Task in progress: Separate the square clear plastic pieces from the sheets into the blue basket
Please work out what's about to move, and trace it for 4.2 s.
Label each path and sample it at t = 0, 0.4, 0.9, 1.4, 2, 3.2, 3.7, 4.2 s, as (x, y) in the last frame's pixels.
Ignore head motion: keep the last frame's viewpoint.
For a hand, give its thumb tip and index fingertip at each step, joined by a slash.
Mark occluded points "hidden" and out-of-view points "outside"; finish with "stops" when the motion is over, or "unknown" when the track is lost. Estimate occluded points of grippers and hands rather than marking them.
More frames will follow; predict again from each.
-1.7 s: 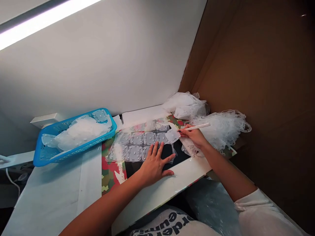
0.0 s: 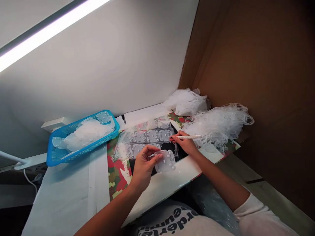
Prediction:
white craft knife: (187, 137) (187, 142) (170, 153) (170, 164) (180, 131) (170, 140) (172, 142) (168, 145)
square clear plastic piece: (153, 147) (153, 147) (153, 147) (153, 147) (156, 137) (157, 160) (121, 138) hidden
left hand: (163, 155)/(158, 152) (153, 164)/(157, 157) (154, 172)/(153, 161) (148, 173)/(152, 161) (146, 156)/(150, 156) (157, 154)/(159, 156) (117, 129)/(119, 137) (140, 162)/(141, 153)
right hand: (172, 136)/(175, 139) (170, 141)/(172, 144) (156, 159)/(159, 160) (156, 162)/(157, 163) (163, 134)/(167, 138) (158, 139)/(159, 142) (159, 142)/(159, 145) (153, 147)/(157, 150)

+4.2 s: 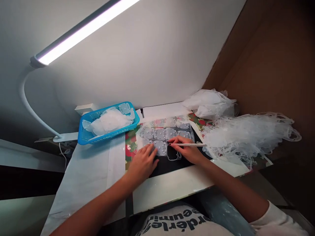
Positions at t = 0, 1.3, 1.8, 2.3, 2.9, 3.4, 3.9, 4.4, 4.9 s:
white craft knife: (188, 145) (173, 172) (226, 136) (187, 145) (186, 145) (144, 120) (162, 161) (164, 166) (184, 128)
square clear plastic piece: (160, 148) (160, 148) (189, 131) (161, 153) (164, 153) (117, 122) hidden hidden hidden
square clear plastic piece: (147, 144) (147, 144) (147, 144) (147, 144) (147, 144) (147, 144) (147, 144) (147, 144) (156, 132)
left hand: (156, 156)/(158, 148) (151, 168)/(158, 157) (152, 173)/(159, 161) (149, 173)/(150, 159) (151, 181)/(148, 163) (151, 181)/(148, 166) (151, 182)/(148, 168) (149, 181)/(149, 168) (147, 181)/(149, 168)
right hand: (172, 144)/(175, 148) (159, 158)/(157, 160) (202, 131)/(206, 134) (175, 145)/(178, 149) (177, 144)/(178, 146) (127, 122)/(134, 124) (148, 167)/(152, 168) (150, 167)/(154, 169) (165, 129)/(170, 133)

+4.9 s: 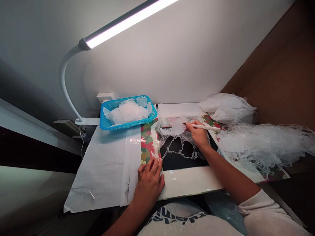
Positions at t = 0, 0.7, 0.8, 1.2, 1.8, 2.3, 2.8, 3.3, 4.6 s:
white craft knife: (204, 127) (220, 149) (220, 151) (226, 152) (223, 149) (168, 112) (230, 149) (219, 148) (249, 127)
square clear plastic piece: (178, 127) (214, 155) (215, 156) (227, 157) (213, 149) (163, 107) hidden hidden hidden
square clear plastic piece: (201, 137) (201, 137) (201, 137) (201, 137) (201, 137) (201, 137) (201, 137) (201, 137) (211, 128)
left hand: (161, 173)/(163, 161) (172, 150)/(174, 143) (180, 153)/(177, 142) (181, 155)/(178, 143) (176, 154)/(175, 142) (178, 184)/(186, 166) (202, 166)/(205, 155) (198, 166)/(203, 156) (202, 161)/(206, 149)
right hand: (184, 126)/(188, 131) (202, 147)/(205, 152) (202, 148)/(206, 152) (207, 149)/(209, 153) (205, 145)/(207, 149) (155, 113)/(158, 116) (210, 148)/(212, 151) (204, 148)/(204, 150) (228, 124)/(230, 127)

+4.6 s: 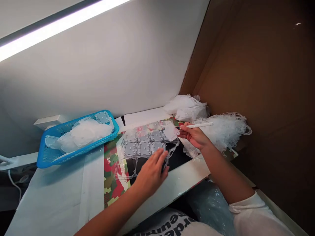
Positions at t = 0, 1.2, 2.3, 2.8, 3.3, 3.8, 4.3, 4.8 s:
white craft knife: (197, 126) (175, 152) (191, 130) (190, 135) (185, 144) (171, 148) (160, 158) (167, 149)
square clear plastic piece: (157, 147) (157, 147) (166, 132) (162, 143) (153, 157) hidden hidden hidden
left hand: (167, 168)/(170, 155) (166, 182)/(164, 167) (164, 188)/(166, 169) (149, 155)/(153, 147) (146, 158)/(147, 149) (139, 172)/(142, 171) (145, 177)/(145, 161) (142, 178)/(145, 162)
right hand: (181, 127)/(185, 128) (163, 153)/(165, 156) (175, 131)/(179, 133) (174, 136)/(179, 140) (168, 147)/(174, 151) (155, 153)/(160, 156) (148, 161)/(151, 163) (154, 148)/(153, 150)

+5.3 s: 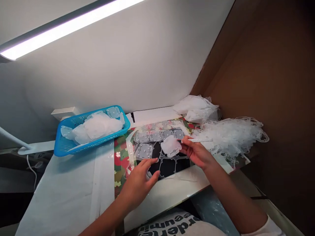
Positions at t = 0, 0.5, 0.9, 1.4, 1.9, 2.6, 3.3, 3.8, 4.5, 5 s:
white craft knife: (198, 140) (187, 150) (180, 152) (172, 153) (158, 156) (163, 155) (202, 143) (195, 152) (197, 156) (189, 170)
clear die-cut plastic sheet: (158, 140) (158, 140) (158, 140) (158, 140) (158, 140) (156, 143) (169, 148) stops
square clear plastic piece: (149, 174) (138, 183) (130, 187) (125, 189) hidden hidden (133, 168) (139, 196) (140, 196) (99, 128)
square clear plastic piece: (171, 146) (160, 161) (154, 165) (147, 168) hidden hidden hidden (151, 193) (151, 193) (105, 126)
square clear plastic piece: (144, 151) (144, 151) (144, 151) (144, 151) (144, 151) (142, 146) (175, 144) (165, 158) (162, 165) (111, 122)
left hand: (158, 171)/(159, 159) (150, 162)/(151, 157) (143, 163)/(146, 159) (137, 163)/(144, 162) (141, 174)/(144, 161) (140, 174)/(142, 161) (146, 163)/(147, 155) (157, 168)/(163, 169) (157, 167)/(162, 169) (110, 112)/(107, 119)
right hand: (184, 140)/(187, 142) (174, 152)/(180, 156) (166, 155)/(171, 158) (157, 158)/(164, 160) (146, 159)/(150, 162) (152, 147)/(150, 148) (190, 140)/(193, 141) (180, 151)/(185, 156) (178, 156)/(182, 161) (171, 171)/(177, 176)

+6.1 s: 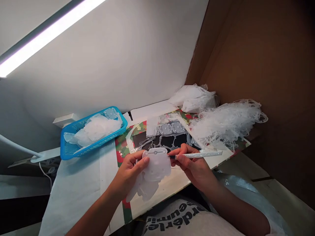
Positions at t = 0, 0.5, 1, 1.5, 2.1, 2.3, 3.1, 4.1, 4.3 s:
white craft knife: (198, 155) (197, 158) (197, 167) (194, 171) (195, 154) (192, 157) (225, 130) (200, 139) (209, 140)
clear die-cut plastic sheet: (165, 133) (165, 133) (165, 133) (159, 142) (154, 144) (155, 143) (154, 141) (152, 139) (152, 139)
square clear plastic piece: hidden hidden hidden (174, 149) (174, 149) (174, 149) (195, 127) (170, 145) (170, 145)
left hand: (149, 158)/(148, 168) (154, 158)/(156, 165) (104, 118)/(94, 114) (121, 163)/(132, 152) (173, 173)/(174, 158) (171, 174)/(174, 160) (169, 177)/(175, 160) (155, 136)/(169, 136) (154, 136)/(168, 137)
right hand: (177, 155)/(182, 161) (175, 157)/(180, 163) (179, 157)/(180, 160) (177, 164)/(179, 169) (180, 156)/(183, 158) (178, 158)/(180, 160) (207, 123)/(210, 127) (183, 137)/(186, 140) (194, 136)/(195, 139)

